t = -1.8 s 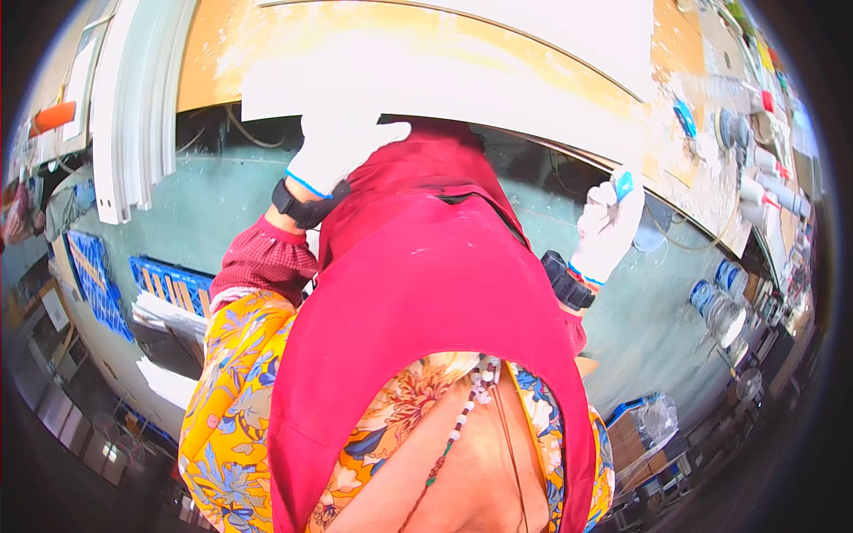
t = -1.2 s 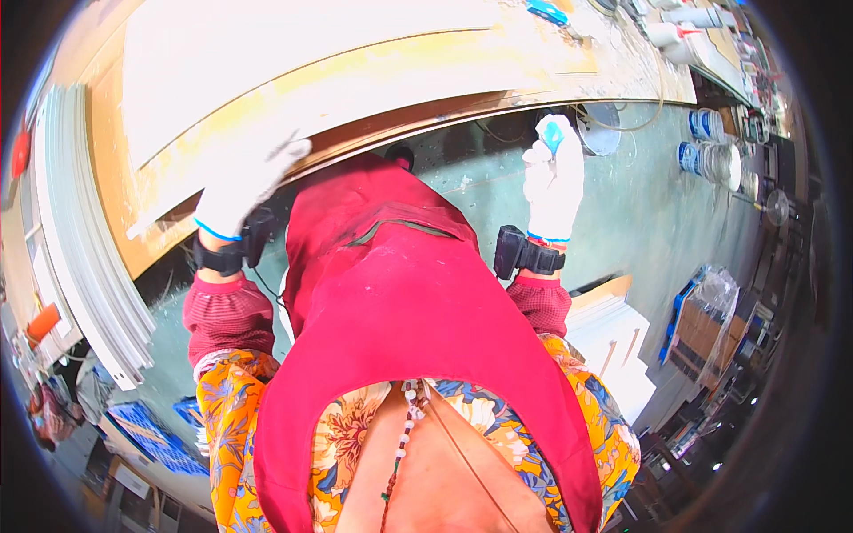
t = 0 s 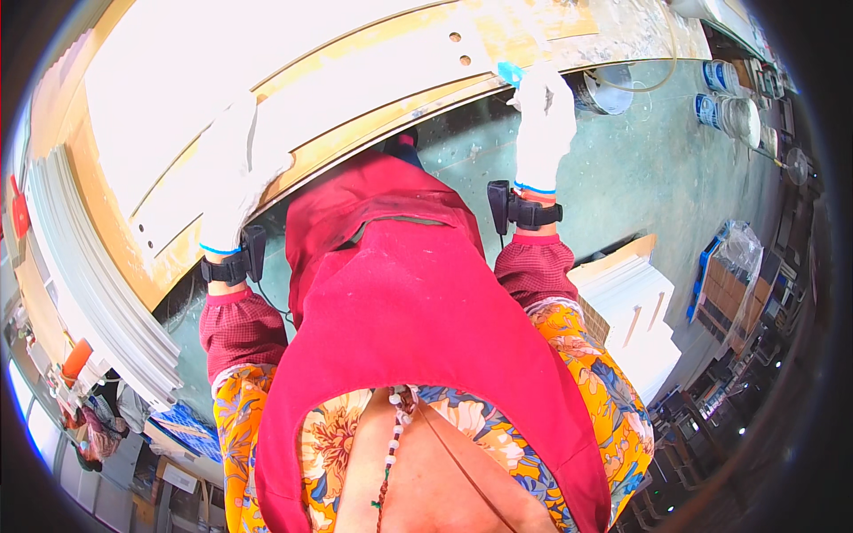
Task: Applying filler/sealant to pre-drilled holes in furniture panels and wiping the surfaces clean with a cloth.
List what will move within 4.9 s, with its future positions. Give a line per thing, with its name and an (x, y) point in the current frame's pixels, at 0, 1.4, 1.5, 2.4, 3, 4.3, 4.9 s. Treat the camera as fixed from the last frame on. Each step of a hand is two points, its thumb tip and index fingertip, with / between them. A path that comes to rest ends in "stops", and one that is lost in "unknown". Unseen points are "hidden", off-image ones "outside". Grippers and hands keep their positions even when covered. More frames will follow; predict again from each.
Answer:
small blue scraper: (509, 73) (490, 27) (516, 24) (292, 72) (129, 193) (141, 243) (149, 261)
white slat with drilled holes: (313, 109) (298, 124) (293, 124) (231, 151) (239, 134) (237, 141) (236, 146)
left hand: (283, 159)/(248, 102) (285, 169)/(262, 121) (294, 175)/(284, 144) (315, 149)/(272, 108) (292, 123)/(271, 114) (285, 132)/(281, 120) (281, 133)/(280, 122)
right hand: (533, 85)/(540, 71) (507, 38)/(514, 23) (536, 29)/(545, 15) (302, 50)/(314, 47) (122, 195)/(120, 172) (131, 236)/(125, 226) (137, 256)/(130, 244)

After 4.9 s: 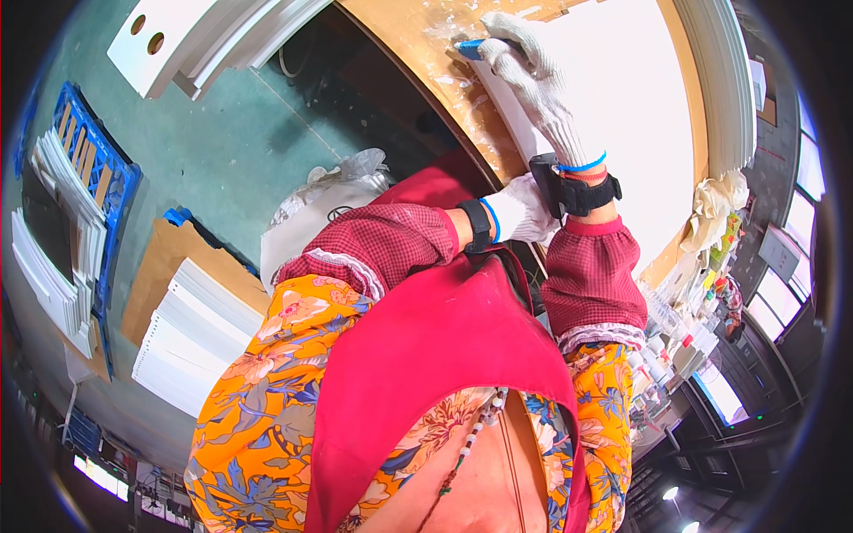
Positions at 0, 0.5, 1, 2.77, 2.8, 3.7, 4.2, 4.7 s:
small blue scraper: (471, 49) (484, 40) (563, 64) (594, 307) (593, 305) (626, 258) (609, 273) (593, 317)
white slat with drilled holes: (530, 147) (533, 145) (548, 161) (616, 121) (624, 97) hidden hidden hidden
left hand: (558, 217)/(560, 208) (561, 218)/(562, 211) (571, 231)/(580, 214) (577, 156)/(609, 117) (576, 131)/(618, 84) unknown
right hand: (502, 49)/(502, 25) (513, 51)/(515, 23) (592, 85)/(590, 65) (606, 323)/(609, 297) (605, 322)/(607, 297) (645, 268)/(633, 241) (625, 285)/(616, 260) (608, 337)/(610, 307)

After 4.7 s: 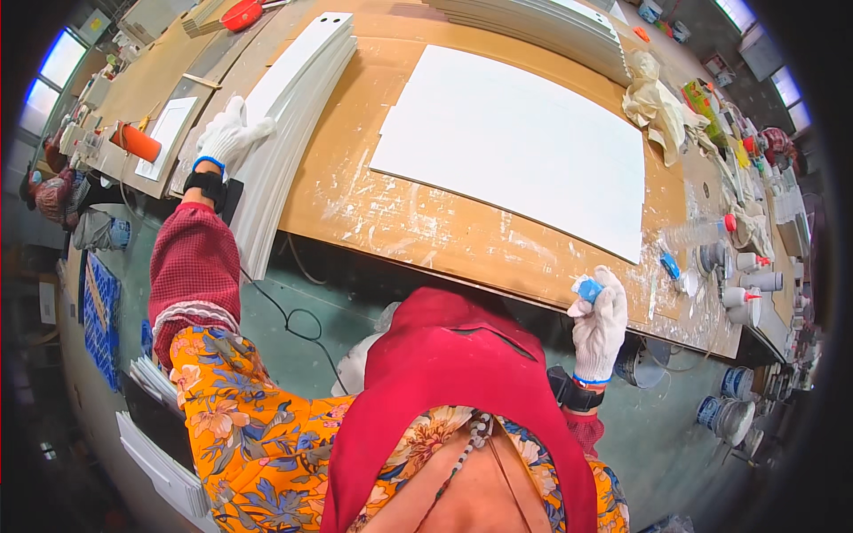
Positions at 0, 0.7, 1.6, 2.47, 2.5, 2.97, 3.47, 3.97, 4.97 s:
small blue scraper: (589, 289) (614, 290) (640, 278) (639, 277) (639, 276) (645, 259) (646, 237) (641, 236) (640, 232)
white slat with drilled holes: (253, 107) (280, 85) (311, 102) stops
long white slat: (507, 192) (507, 192) (543, 216) (546, 222) (546, 222) (543, 226) (544, 229) (544, 231) (529, 240)
long white slat: (516, 159) (516, 159) (516, 159) (516, 159) (516, 159) (516, 159) (516, 159) (516, 159) (546, 179)
left hand: (269, 124)/(239, 105) (283, 114)/(255, 80) (501, 216)/(507, 182) (502, 217)/(501, 180) (501, 216)/(502, 178) (493, 231)/(497, 186) unknown
right hand: (611, 291)/(602, 270) (615, 296)/(621, 279) (649, 288)/(652, 286) (644, 287)/(650, 285) (645, 286)/(651, 284) (657, 269)/(659, 264) (650, 245)/(660, 240) (648, 244)/(656, 239) (651, 237)/(649, 234)

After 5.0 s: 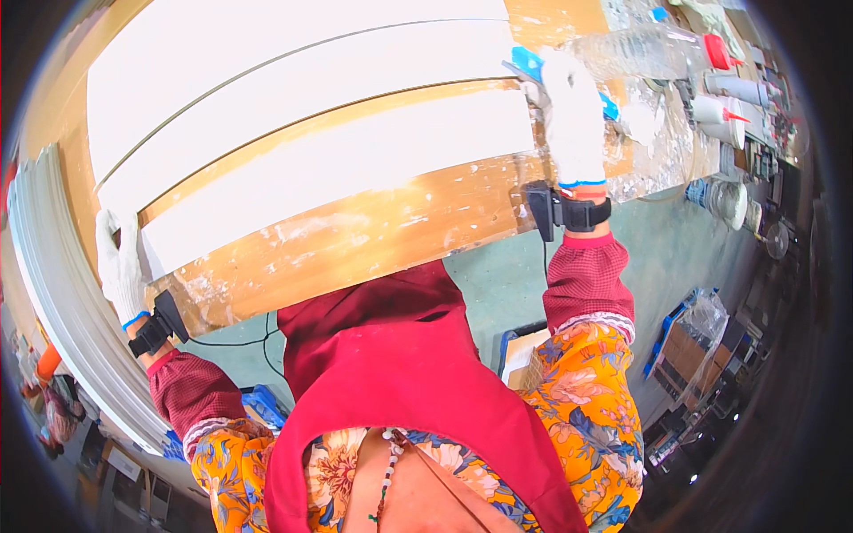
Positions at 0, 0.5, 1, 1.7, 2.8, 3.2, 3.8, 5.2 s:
small blue scraper: (526, 63) (550, 89) (540, 40) (524, 19) (522, 18) outside outside outside
long white slat: (300, 85) (270, 118) (316, 123) stops
long white slat: (271, 35) (271, 35) (271, 35) (280, 46) (303, 45) (304, 47) (303, 49) (290, 53)
long white slat: (247, 8) (247, 8) (247, 8) (247, 8) (247, 8) (247, 8) (247, 8) outside
left hand: (129, 216)/(117, 210) (125, 241)/(113, 224) (90, 226)/(83, 208) (101, 175)/(96, 163) (217, 112)/(213, 50) (217, 115)/(215, 50) (217, 115)/(214, 52) (115, 113)/(92, 108)
right hand: (549, 68)/(545, 59) (561, 96)/(556, 79) (572, 46)/(561, 40) (550, 21)/(538, 16) (544, 26)/(551, 13) outside outside outside

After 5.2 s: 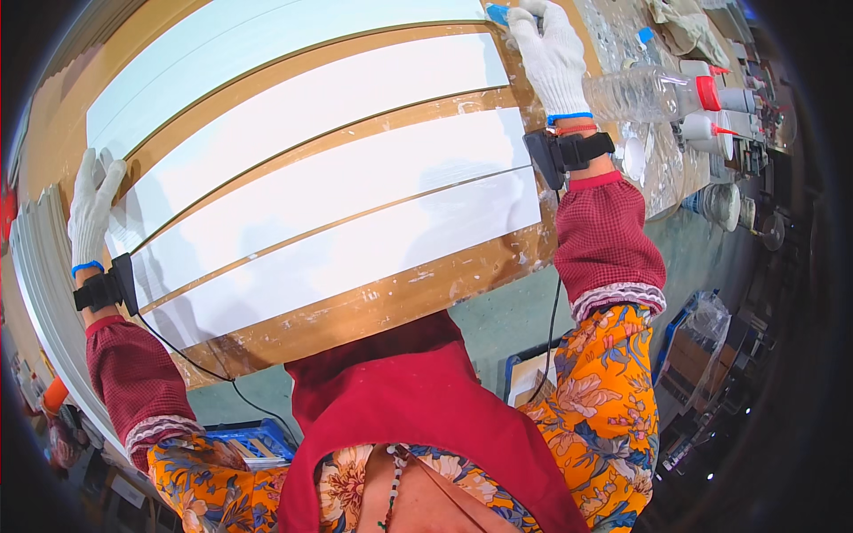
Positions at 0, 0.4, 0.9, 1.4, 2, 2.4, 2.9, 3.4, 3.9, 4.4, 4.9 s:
small blue scraper: (497, 13) (497, 15) (502, 9) (490, 9) outside outside outside outside outside outside outside
left hand: (116, 163)/(91, 153) (116, 164)/(93, 157) (112, 163)/(93, 157) (107, 170)/(97, 163) (137, 119)/(115, 100) (163, 97)/(141, 78) stops
right hand: (524, 13)/(525, 7) (525, 15)/(529, 10) (521, 8)/(524, 4) (514, 3)/(508, 9) outside outside outside outside outside outside outside

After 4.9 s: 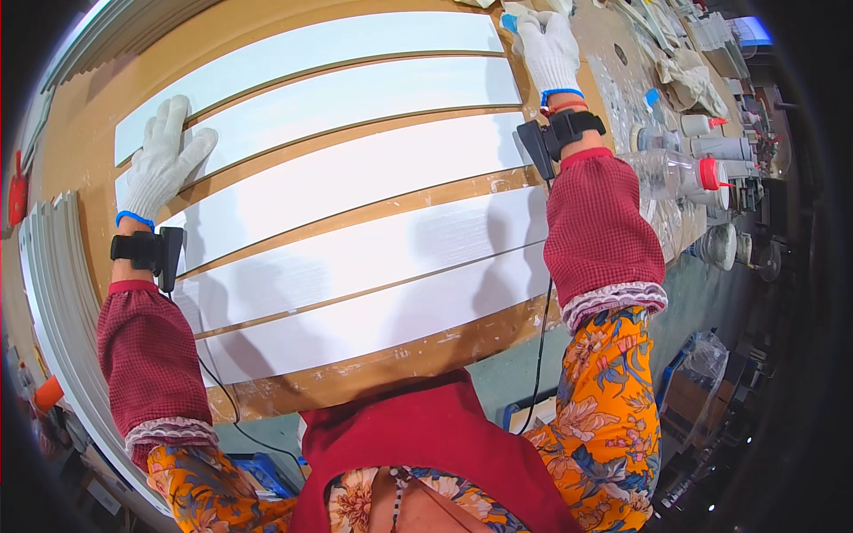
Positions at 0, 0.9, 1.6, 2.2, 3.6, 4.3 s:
small blue scraper: (509, 23) (495, 10) (487, 49) (193, 277) (177, 282) (175, 288)
long white slat: (376, 322) (376, 322) (376, 322) (317, 292) (309, 274) (312, 277)
long white slat: (319, 104) (308, 109) (309, 77) stops
left hand: (204, 136)/(180, 103) (207, 138)/(181, 105) (176, 243)/(158, 199) (325, 294)/(284, 265) (327, 306)/(307, 284) (332, 311)/(312, 293)
right hand: (521, 17)/(532, 20) (512, 4)/(521, 9) (498, 33)/(497, 28) (192, 280)/(196, 248) (175, 285)/(170, 257) (171, 290)/(170, 263)

